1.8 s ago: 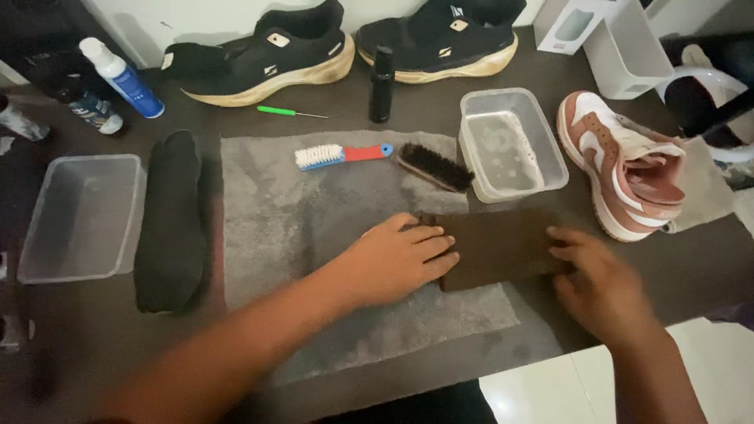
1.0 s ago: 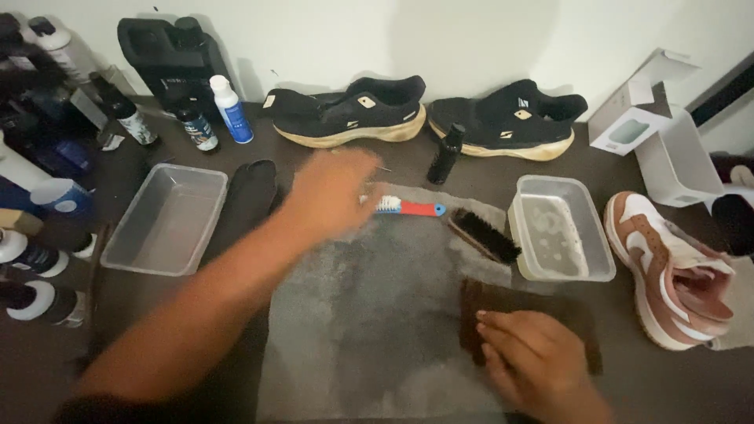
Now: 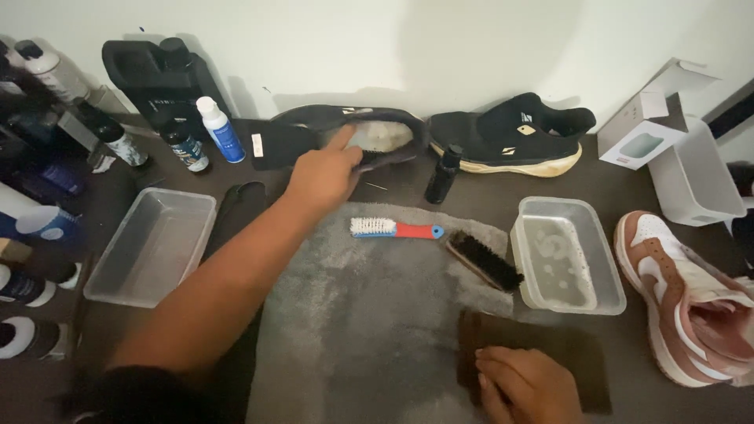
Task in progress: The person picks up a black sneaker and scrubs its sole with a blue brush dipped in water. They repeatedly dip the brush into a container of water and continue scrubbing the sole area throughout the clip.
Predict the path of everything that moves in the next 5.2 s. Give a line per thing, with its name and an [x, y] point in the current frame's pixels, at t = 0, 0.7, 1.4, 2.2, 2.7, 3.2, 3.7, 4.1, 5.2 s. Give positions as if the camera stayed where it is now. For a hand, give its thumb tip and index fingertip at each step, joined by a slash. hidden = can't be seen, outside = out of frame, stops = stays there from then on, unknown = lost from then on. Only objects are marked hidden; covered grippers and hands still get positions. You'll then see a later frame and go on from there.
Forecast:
black sneaker with tan sole: [336, 137] [345, 120] [402, 276] [506, 286] [487, 280] [430, 276] [418, 283] [406, 289] [381, 313]
left hand: [355, 168]/[343, 172] [328, 126]/[312, 128] [389, 243]/[389, 200] [362, 296]/[375, 277] [393, 311]/[415, 263] [364, 276]/[392, 256] [363, 276]/[390, 262] [350, 290]/[376, 273] [331, 339]/[365, 314]
right hand: [482, 376]/[477, 364] [485, 376]/[480, 366] [461, 387]/[479, 282] [479, 394]/[486, 288] [461, 397]/[479, 289] [426, 377]/[515, 282] [424, 380]/[506, 286] [420, 387]/[498, 290] [417, 404]/[470, 302]

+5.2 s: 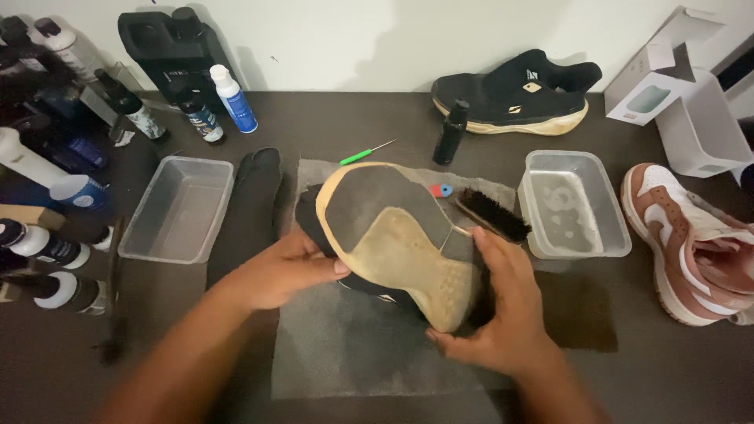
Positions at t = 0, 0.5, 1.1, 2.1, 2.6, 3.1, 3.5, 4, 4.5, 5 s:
black sneaker with tan sole: [395, 247] [379, 264] [364, 281] [334, 328] [353, 284] [348, 282] [355, 292] [345, 294] [320, 286] [322, 287]
blue and red scrub brush: [436, 191] [436, 191] [436, 191] [436, 191] [436, 191] [357, 184] [393, 151] [602, 168] [621, 169] [604, 177]
left hand: [350, 267]/[379, 248] [340, 282]/[361, 297] [284, 270]/[300, 249] [339, 291]/[387, 258] [332, 226]/[330, 250] [340, 218]/[330, 254] [328, 245]/[353, 255] [310, 243]/[310, 262] [278, 254]/[281, 269] [283, 254]/[285, 265]
right hand: [430, 333]/[478, 234] [440, 361]/[456, 248] [422, 376]/[441, 257] [380, 269]/[334, 258] [427, 216]/[419, 184] [418, 191]/[416, 184] [485, 179]/[472, 174] [628, 205]/[634, 189] [596, 214]/[595, 198] [589, 216]/[588, 205]

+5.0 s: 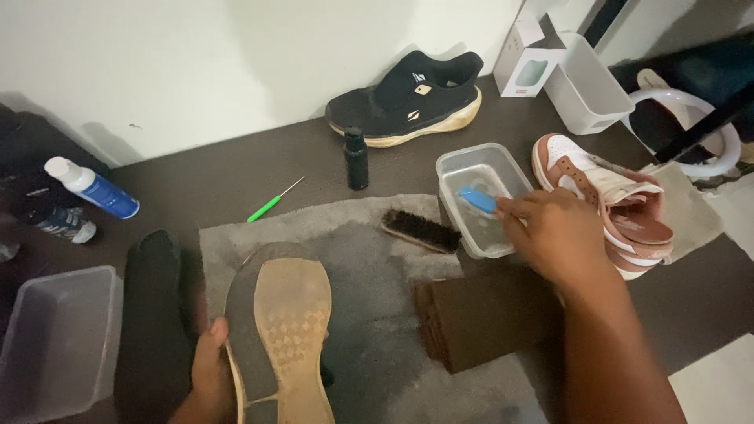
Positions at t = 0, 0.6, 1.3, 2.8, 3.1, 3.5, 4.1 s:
black sneaker with tan sole: [278, 347] [282, 354] [287, 346] [298, 320] [296, 326] [289, 336] [286, 342]
blue and red scrub brush: [492, 207] [490, 209] [485, 208] [488, 211] [485, 209] [485, 209] [496, 179]
left hand: [222, 328]/[229, 339] [227, 320]/[236, 338] [232, 330]/[247, 334] [246, 335]/[252, 324] [240, 328]/[248, 336] [234, 339]/[243, 350] [235, 344]/[233, 346]
right hand: [506, 212]/[502, 199] [502, 215]/[501, 203] [501, 216]/[496, 205] [499, 217]/[502, 212] [500, 217]/[497, 209] [498, 218]/[497, 209] [515, 195]/[516, 179]

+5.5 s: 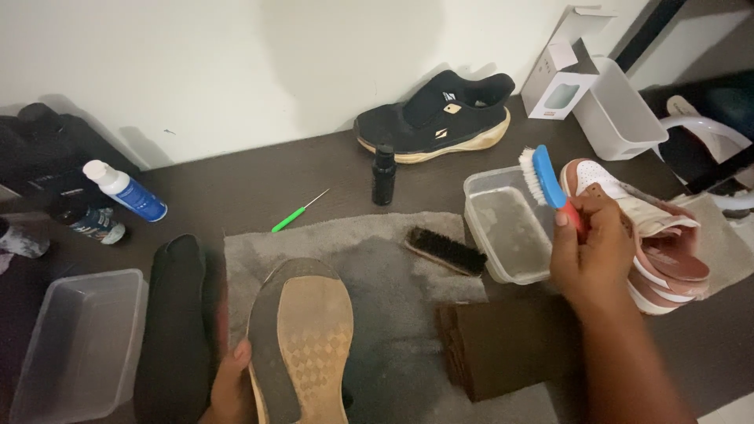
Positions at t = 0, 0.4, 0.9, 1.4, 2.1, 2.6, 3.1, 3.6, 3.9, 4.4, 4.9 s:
black sneaker with tan sole: [300, 353] [300, 354] [300, 353] [300, 354] [299, 354] [300, 354] [300, 356] [299, 356] [301, 356] [302, 357] [339, 380]
blue and red scrub brush: [558, 198] [561, 196] [562, 194] [556, 198] [550, 198] [542, 199] [552, 198] [542, 199] [548, 197] [551, 200] [617, 214]
left hand: [244, 347]/[251, 366] [252, 352]/[250, 357] [245, 347]/[252, 360] [249, 350]/[252, 359] [249, 354]/[254, 358] [253, 356]/[256, 360] [258, 357]/[260, 356] [249, 354]/[252, 363] [250, 347]/[262, 350] [254, 354]/[257, 362] [274, 346]/[287, 335]
right hand: [565, 216]/[578, 204] [563, 216]/[597, 176] [563, 215]/[593, 175] [557, 217]/[590, 178] [556, 216]/[567, 184] [557, 216]/[561, 182] [559, 214]/[572, 183] [556, 213]/[564, 186] [560, 212]/[576, 183] [557, 218]/[562, 190] [602, 240]/[621, 212]

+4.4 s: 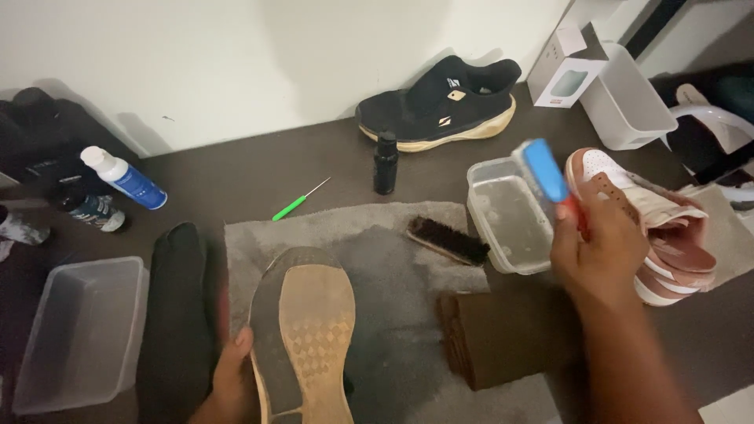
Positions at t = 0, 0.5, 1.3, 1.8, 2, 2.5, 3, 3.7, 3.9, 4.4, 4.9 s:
black sneaker with tan sole: [303, 347] [340, 370] [327, 392] [308, 394] [325, 390] [330, 390] [325, 392] [322, 395] [334, 395] [329, 398] [338, 399]
blue and red scrub brush: [556, 192] [625, 207] [457, 222] [346, 289] [332, 326] [354, 279] [332, 349] [327, 378] [361, 273] [329, 393] [360, 273]
left hand: [255, 344]/[259, 352] [275, 336]/[288, 326] [284, 334]/[316, 340] [283, 321]/[299, 342] [288, 335]/[317, 333] [288, 342]/[321, 336] [288, 341]/[320, 336] [287, 343]/[313, 344] [291, 347]/[323, 343] [291, 350]/[304, 355] [291, 353]/[305, 364]
right hand: [562, 210]/[568, 182] [609, 233]/[629, 204] [489, 235]/[469, 215] [321, 274]/[351, 265] [310, 292]/[331, 294] [335, 258]/[355, 269] [305, 304]/[334, 309] [300, 321]/[337, 327] [337, 254]/[356, 265] [301, 335]/[329, 336] [331, 254]/[354, 267]

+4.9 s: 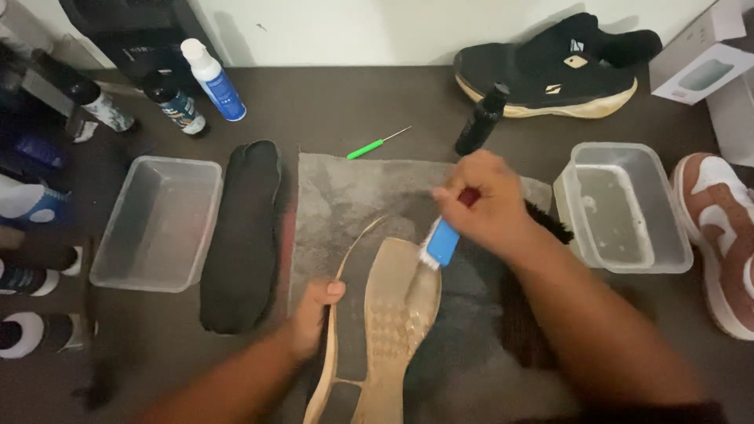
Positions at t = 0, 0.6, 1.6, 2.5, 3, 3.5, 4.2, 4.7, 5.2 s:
black sneaker with tan sole: [375, 344] [367, 341] [369, 347] [378, 348] [376, 349] [386, 349] [389, 352] [372, 355] [384, 355]
blue and red scrub brush: [452, 226] [422, 295] [405, 334] [420, 257] [409, 306] [431, 239] [427, 243] [393, 343] [426, 246]
left hand: [337, 290]/[348, 303] [341, 290]/[346, 300] [352, 296]/[373, 304] [391, 271]/[378, 301] [385, 277]/[369, 300] [372, 278]/[362, 301] [385, 283]/[379, 301] [390, 278]/[393, 298] [385, 290]/[382, 308]
right hand: [425, 200]/[448, 218] [395, 261]/[424, 268] [376, 282]/[407, 284] [398, 225]/[427, 242] [376, 262]/[410, 275] [407, 207]/[432, 224] [408, 210]/[435, 226] [369, 291]/[400, 293] [407, 221]/[432, 239]

